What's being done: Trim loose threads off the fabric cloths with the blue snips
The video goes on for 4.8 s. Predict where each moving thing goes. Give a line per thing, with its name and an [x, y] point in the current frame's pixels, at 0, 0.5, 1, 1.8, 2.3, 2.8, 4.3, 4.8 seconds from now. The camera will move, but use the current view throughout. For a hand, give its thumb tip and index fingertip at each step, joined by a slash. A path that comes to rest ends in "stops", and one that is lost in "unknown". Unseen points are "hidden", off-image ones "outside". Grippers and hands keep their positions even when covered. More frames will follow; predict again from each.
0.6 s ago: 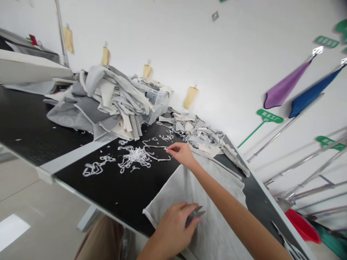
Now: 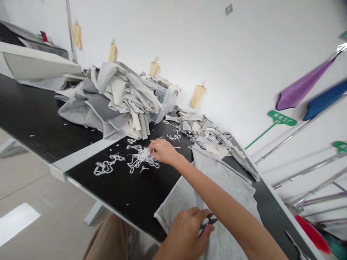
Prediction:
blue thread snips: [207, 222] [205, 220] [204, 220] [202, 227] hidden hidden [210, 146] [209, 145]
right hand: [153, 152]/[151, 154] [150, 150]/[149, 151] [193, 161]/[187, 160] [201, 152]/[196, 144] [192, 145]/[190, 145] [205, 142]/[206, 142] [217, 142]/[217, 140] [216, 141]/[217, 140]

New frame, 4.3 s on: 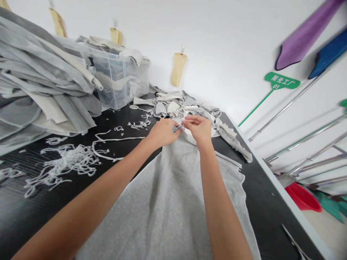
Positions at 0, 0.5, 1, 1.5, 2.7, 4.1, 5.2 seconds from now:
blue thread snips: [177, 129] [176, 128] [171, 129] [124, 221] outside outside outside
large grey cloth: [173, 202] [173, 205] [178, 203] [178, 203] [178, 203] [182, 225] outside
left hand: [181, 130]/[179, 129] [180, 129]/[177, 131] [175, 133]/[171, 133] [134, 216]/[141, 198] outside/[128, 257] outside outside/[103, 245]
right hand: [182, 121]/[185, 118] [182, 121]/[184, 119] [184, 119]/[187, 117] [162, 121]/[166, 119] [83, 136]/[75, 135] [218, 161]/[210, 157] outside

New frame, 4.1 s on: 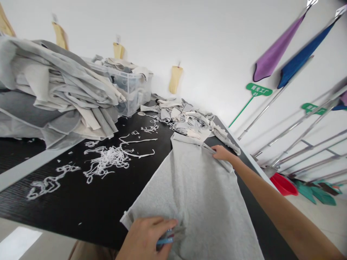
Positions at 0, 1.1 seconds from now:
blue thread snips: [169, 237] [145, 221]
large grey cloth: [195, 199] [197, 218]
left hand: [164, 238]/[178, 225] [153, 217]/[160, 198]
right hand: [215, 154]/[209, 152] outside/[175, 237]

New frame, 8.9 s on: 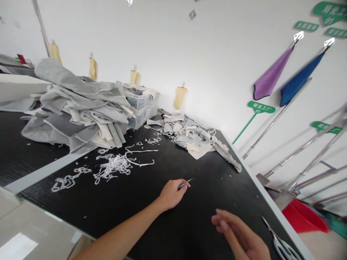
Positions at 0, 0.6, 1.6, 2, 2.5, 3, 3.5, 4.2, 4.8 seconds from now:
blue thread snips: [184, 185] [184, 183] [185, 183] [184, 182] [174, 178] [156, 170] [159, 158] [164, 130] [164, 126]
small cream cloth: [200, 150] [200, 150] [200, 146] [227, 145] [213, 165] [225, 193] [232, 179] [228, 203] [252, 202]
left hand: [187, 185]/[190, 186] [187, 184]/[191, 185] [185, 183]/[190, 185] [186, 184]/[191, 185] [188, 184]/[187, 166] [167, 176]/[174, 174] [217, 210]/[213, 173] [202, 137]/[183, 129] [220, 133]/[180, 128]

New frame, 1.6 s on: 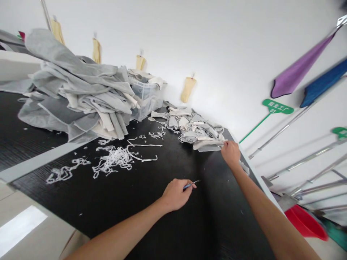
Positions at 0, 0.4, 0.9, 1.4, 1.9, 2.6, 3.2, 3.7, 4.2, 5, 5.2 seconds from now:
blue thread snips: [190, 185] [190, 184] [182, 183] [163, 176] [169, 164] [186, 130] hidden [197, 117] [191, 116] [189, 105] [189, 107]
small cream cloth: [209, 145] [244, 147] [234, 175] [259, 220] [275, 206] [286, 259] hidden outside [310, 246] hidden hidden
left hand: [191, 186]/[196, 187] [192, 186]/[197, 187] [199, 194]/[197, 170] [176, 185]/[184, 180] [235, 230]/[235, 186] [248, 147]/[207, 128] unknown
right hand: [226, 143]/[223, 143] [264, 123]/[259, 119] [292, 132]/[277, 133] [307, 140]/[294, 141] [315, 151]/[309, 150] outside unknown

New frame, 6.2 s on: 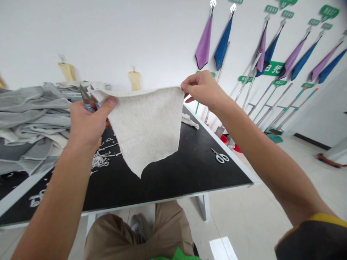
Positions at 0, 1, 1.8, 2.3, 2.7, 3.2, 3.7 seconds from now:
blue thread snips: [87, 102] [87, 101] [88, 102] [92, 104] [135, 124] [131, 138] hidden
small cream cloth: [146, 127] [146, 127] [146, 127] [144, 133] [135, 161] [135, 165] [144, 164]
left hand: [119, 100]/[111, 96] [120, 99]/[111, 95] [121, 100]/[113, 96] [121, 102]/[115, 102] [147, 122]/[148, 127] [145, 142]/[150, 129] [144, 141]/[150, 140]
right hand: [180, 89]/[182, 91] [178, 89]/[181, 91] [179, 90]/[180, 90] [174, 96]/[176, 97] [150, 132]/[146, 132] [142, 139]/[141, 137] [156, 139]/[156, 139]

